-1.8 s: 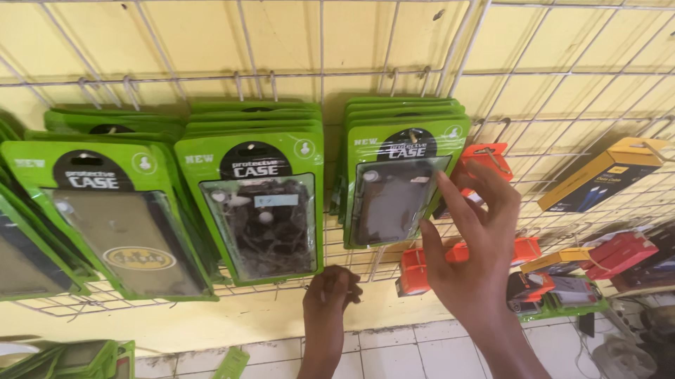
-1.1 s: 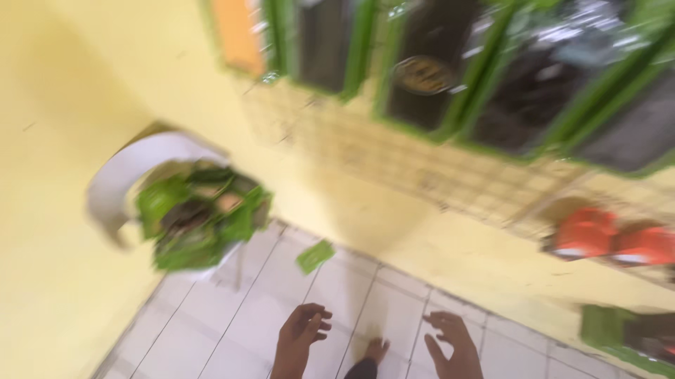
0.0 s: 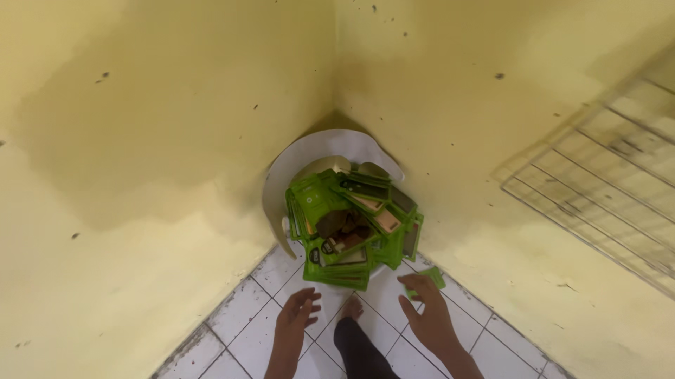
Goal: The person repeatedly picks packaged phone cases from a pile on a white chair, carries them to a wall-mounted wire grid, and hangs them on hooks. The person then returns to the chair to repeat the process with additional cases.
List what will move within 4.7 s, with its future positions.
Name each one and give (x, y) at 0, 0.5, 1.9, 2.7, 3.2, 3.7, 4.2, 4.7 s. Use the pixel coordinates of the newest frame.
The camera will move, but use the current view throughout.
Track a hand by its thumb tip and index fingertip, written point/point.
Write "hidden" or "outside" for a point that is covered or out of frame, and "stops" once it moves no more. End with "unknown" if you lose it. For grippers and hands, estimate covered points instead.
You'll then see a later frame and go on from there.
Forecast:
dark brown wiping cloth: (337, 223) (337, 223) (374, 237) (354, 144) (271, 123) (269, 174) (340, 240) (299, 170)
dark gray phone case in green package: (313, 200) (313, 200) (319, 179) (292, 158) (293, 191) (293, 173) (297, 167) (287, 157)
left hand: (308, 300)/(313, 290) (296, 232)/(299, 230) (305, 179)/(307, 176) (253, 141)/(255, 134) (277, 146)/(297, 136) (266, 138)/(288, 131) (259, 131)/(289, 127) (284, 146)/(287, 135)
right hand: (402, 300)/(400, 280) (334, 229)/(335, 215) (390, 232)/(387, 228) (373, 151)/(367, 128) (272, 140)/(262, 111) (279, 194)/(272, 175) (355, 223)/(348, 218) (294, 203)/(303, 178)

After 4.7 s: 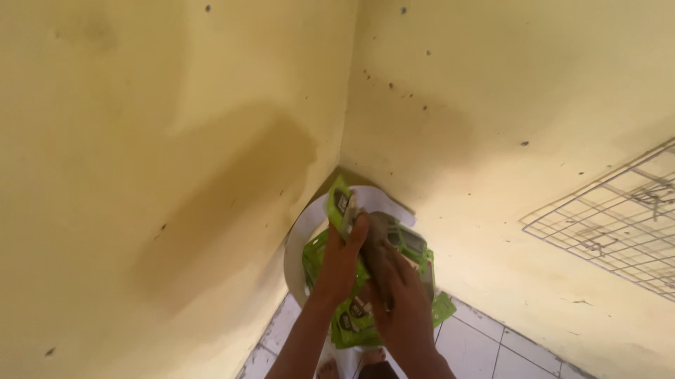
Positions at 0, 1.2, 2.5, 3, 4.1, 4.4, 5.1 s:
dark brown wiping cloth: (378, 247) (352, 221) (355, 265) (347, 255) stops
dark gray phone case in green package: (346, 226) (375, 247) (325, 315) (404, 370) outside outside outside
left hand: (352, 218)/(341, 197) (346, 202)/(371, 194) (307, 266)/(323, 275) (403, 312)/(406, 324) outside outside outside
right hand: (373, 288)/(382, 256) (383, 277)/(370, 247) (370, 281)/(369, 272) (444, 366)/(439, 353) outside outside outside

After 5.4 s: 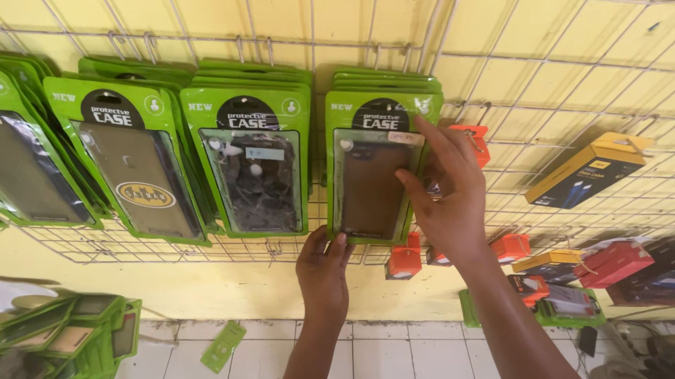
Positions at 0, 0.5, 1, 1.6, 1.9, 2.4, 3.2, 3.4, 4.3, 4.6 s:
dark gray phone case in green package: (378, 171) (382, 170) (390, 166) (422, 151) (422, 151) hidden hidden hidden hidden hidden
left hand: (341, 236)/(335, 225) (341, 232)/(335, 225) (337, 245)/(333, 236) (241, 347)/(245, 331) outside outside outside outside outside outside
right hand: (401, 174)/(418, 115) (403, 177)/(419, 121) (401, 192)/(414, 143) (366, 325)/(372, 297) outside outside outside outside outside outside

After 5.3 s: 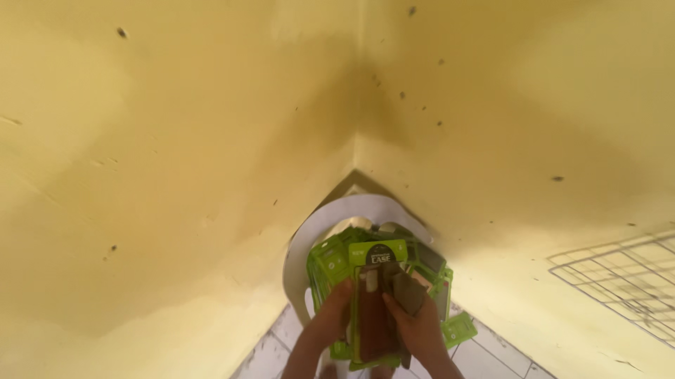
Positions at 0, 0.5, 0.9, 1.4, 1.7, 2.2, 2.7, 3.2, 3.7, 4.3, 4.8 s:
dark brown wiping cloth: (405, 290) (366, 271) (376, 248) (420, 318) (433, 298) (373, 257) (388, 237) (338, 279) (387, 328) (364, 292) (381, 254)
maroon phone case in green package: (377, 305) (375, 291) (368, 278) (331, 275) (337, 277) (365, 281) (368, 270) (348, 236) (349, 229) (368, 266) (381, 301)
left hand: (352, 282)/(353, 280) (348, 261)/(380, 258) (345, 244)/(373, 241) (314, 239)/(342, 247) (324, 243)/(347, 247) (349, 240)/(379, 243) (352, 228)/(387, 240) (318, 199)/(358, 199) (306, 195)/(335, 191) (347, 229)/(376, 226) (356, 243)/(390, 244)
right hand: (386, 299)/(398, 284) (363, 303)/(377, 252) (401, 266)/(402, 237) (419, 289)/(421, 290) (443, 285)/(446, 283) (372, 283)/(377, 263) (390, 250)/(407, 196) (331, 302)/(333, 252) (412, 272)/(384, 261) (365, 307)/(376, 268) (390, 269)/(374, 234)

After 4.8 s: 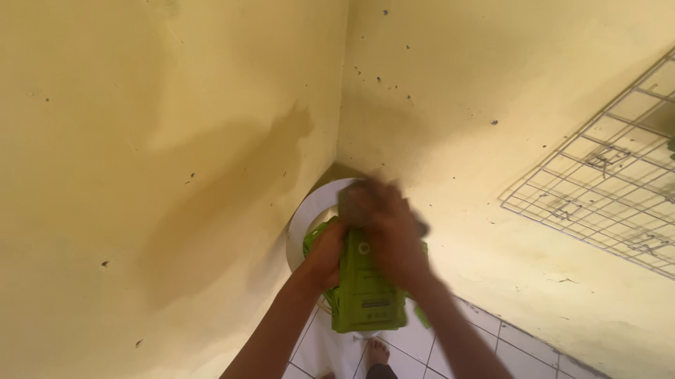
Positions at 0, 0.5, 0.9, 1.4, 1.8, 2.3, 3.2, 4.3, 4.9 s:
dark brown wiping cloth: (367, 205) (344, 268) (364, 333) (348, 271) (349, 263) (350, 252) stops
maroon phone case in green package: (369, 263) (341, 249) (333, 249) (329, 313) (349, 305) (495, 361) outside outside outside
left hand: (344, 213)/(373, 212) (311, 207)/(338, 202) (300, 221)/(321, 215) (298, 295)/(318, 289) (326, 295)/(338, 287) (476, 356)/(457, 309) outside outside outside
right hand: (375, 227)/(359, 200) (350, 306)/(338, 279) (372, 343)/(365, 328) (342, 278)/(338, 263) (360, 288)/(356, 281) (511, 334)/(495, 334) outside outside outside

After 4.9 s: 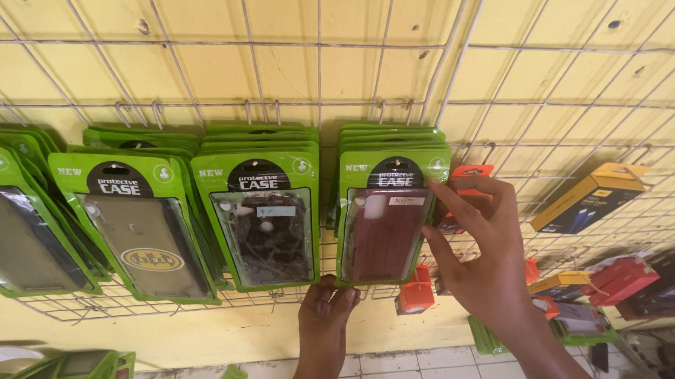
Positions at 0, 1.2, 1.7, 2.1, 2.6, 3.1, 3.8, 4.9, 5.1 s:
maroon phone case in green package: (388, 219) (376, 207) hidden hidden hidden hidden hidden hidden hidden
left hand: (350, 294)/(340, 279) outside outside outside outside outside outside outside outside
right hand: (427, 229)/(430, 182) outside outside outside outside outside outside outside outside

